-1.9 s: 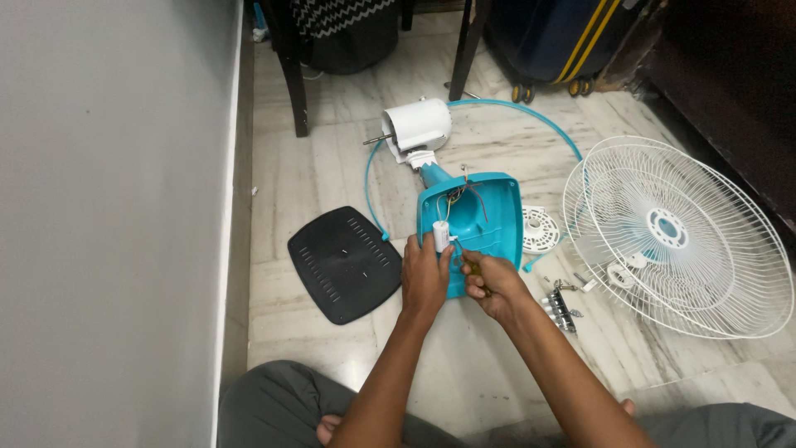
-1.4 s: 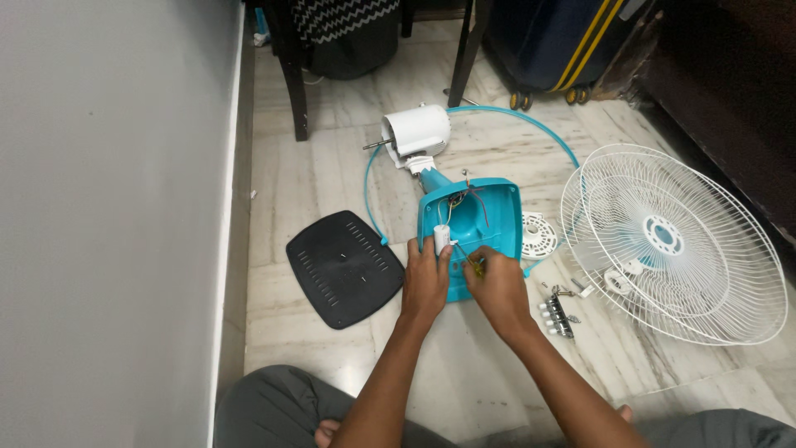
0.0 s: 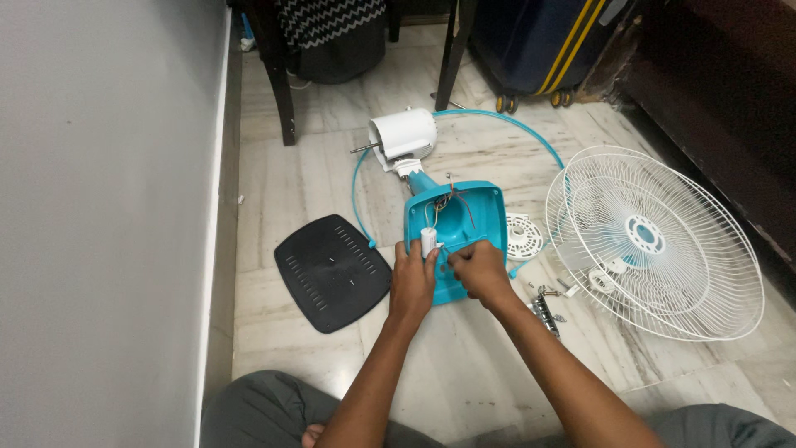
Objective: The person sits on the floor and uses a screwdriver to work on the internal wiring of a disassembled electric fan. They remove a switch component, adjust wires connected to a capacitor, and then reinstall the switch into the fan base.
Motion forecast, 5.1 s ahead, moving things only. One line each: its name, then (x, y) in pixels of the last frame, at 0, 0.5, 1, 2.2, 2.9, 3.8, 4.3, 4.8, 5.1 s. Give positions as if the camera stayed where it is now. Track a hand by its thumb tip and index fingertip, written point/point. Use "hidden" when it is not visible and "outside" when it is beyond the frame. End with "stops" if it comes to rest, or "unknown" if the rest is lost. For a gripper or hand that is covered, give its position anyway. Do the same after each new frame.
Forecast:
yellow-handled screwdriver: (453, 259) (469, 279) (475, 305) (582, 300) (532, 294) (556, 294) (552, 298) (514, 288) (510, 286)
black switch block with white buttons: (545, 315) (545, 315) (545, 315) (545, 315) (528, 306) (539, 316) (537, 308) (496, 285) (463, 268)
left hand: (436, 248)/(425, 248) (435, 248)/(423, 238) (406, 252)/(399, 253) (455, 288)/(451, 280) (357, 290)/(347, 278) (389, 258)/(383, 263) (448, 265)/(440, 273) (441, 279)/(457, 279) (442, 272)/(445, 271)
right hand: (449, 257)/(450, 270) (463, 278)/(468, 277) (463, 301)/(469, 301) (563, 312)/(568, 308) (514, 302)/(517, 299) (540, 299)/(546, 297) (527, 319)/(549, 310) (489, 292)/(495, 275) (467, 276)/(467, 259)

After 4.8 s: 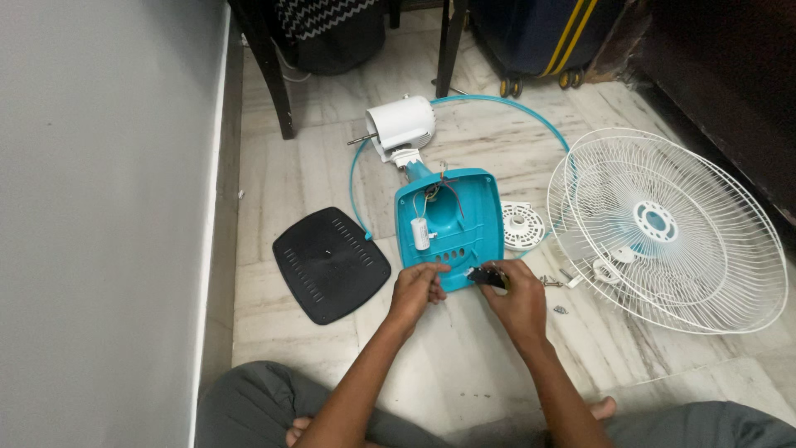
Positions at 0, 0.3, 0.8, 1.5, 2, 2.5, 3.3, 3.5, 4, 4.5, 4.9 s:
yellow-handled screwdriver: (505, 279) (502, 276) (498, 273) (492, 268) (490, 268) (492, 268) (495, 269) (497, 269) (503, 270) (488, 288) (485, 289)
black switch block with white buttons: (486, 276) (453, 258) stops
left hand: (432, 270)/(448, 270) (431, 263)/(436, 261) (431, 271)/(429, 267) (430, 272)/(427, 270) (431, 275)/(426, 278) (428, 273)/(423, 274) (424, 275)/(421, 281) (425, 275)/(422, 282) (431, 270)/(435, 266) (451, 277)/(447, 250) (451, 278)/(455, 248)
right hand: (480, 283)/(486, 266) (457, 267)/(456, 250) (449, 273)/(446, 256) (467, 270)/(476, 252) (466, 268)/(477, 249) (466, 265)/(475, 251) (468, 263)/(476, 251) (469, 263)/(476, 250) (475, 268)/(486, 256) (459, 285)/(457, 274) (456, 286)/(453, 272)

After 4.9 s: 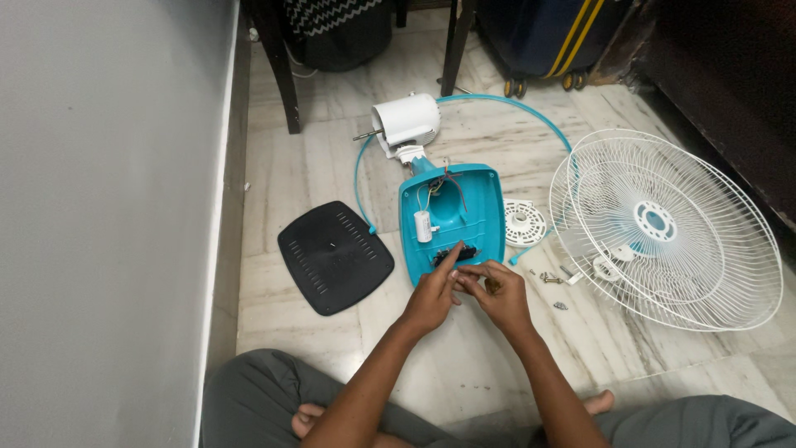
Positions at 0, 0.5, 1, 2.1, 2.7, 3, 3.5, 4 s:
yellow-handled screwdriver: (491, 283) (514, 267) (513, 264) (510, 265) (502, 261) (498, 265) stops
left hand: (458, 271)/(463, 242) (469, 273)/(461, 236) (460, 256)/(454, 216) (465, 254)/(453, 216) stops
right hand: (462, 279)/(459, 266) (489, 262)/(495, 257) (487, 259)/(493, 254) stops

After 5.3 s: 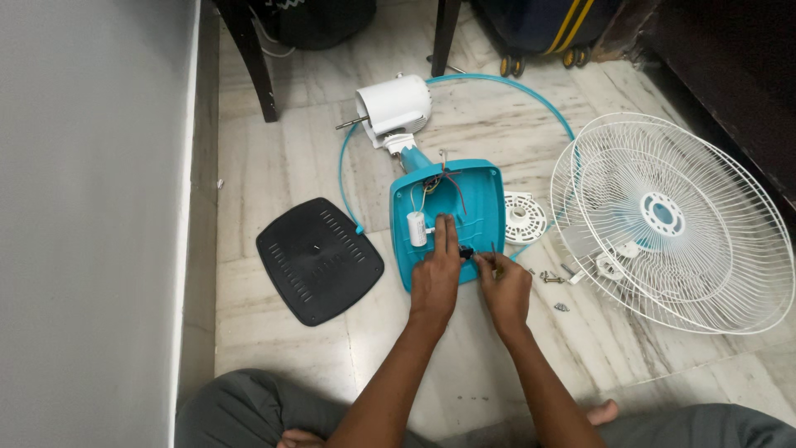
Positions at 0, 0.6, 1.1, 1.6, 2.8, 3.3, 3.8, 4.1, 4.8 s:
right hand: (478, 257)/(482, 256) (480, 255)/(474, 263) (476, 265)/(485, 268) (496, 290)/(500, 277) (493, 287)/(496, 273) (495, 277)/(496, 273) (486, 278)/(496, 277) (490, 279)/(497, 275) (501, 272)/(486, 280)

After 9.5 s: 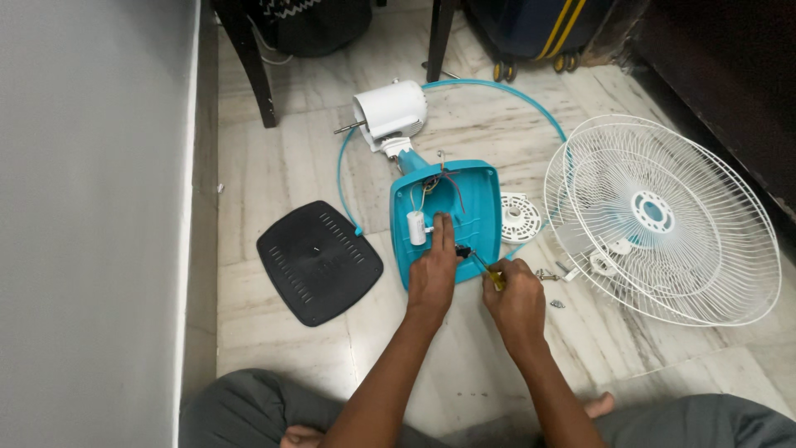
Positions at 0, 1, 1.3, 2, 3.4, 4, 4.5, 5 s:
left hand: (459, 258)/(441, 216) (457, 258)/(440, 216) (458, 259)/(440, 217) (459, 257)/(442, 216) (457, 258)/(441, 216) (451, 266)/(439, 215) (436, 259)/(443, 212) (440, 259)/(444, 211)

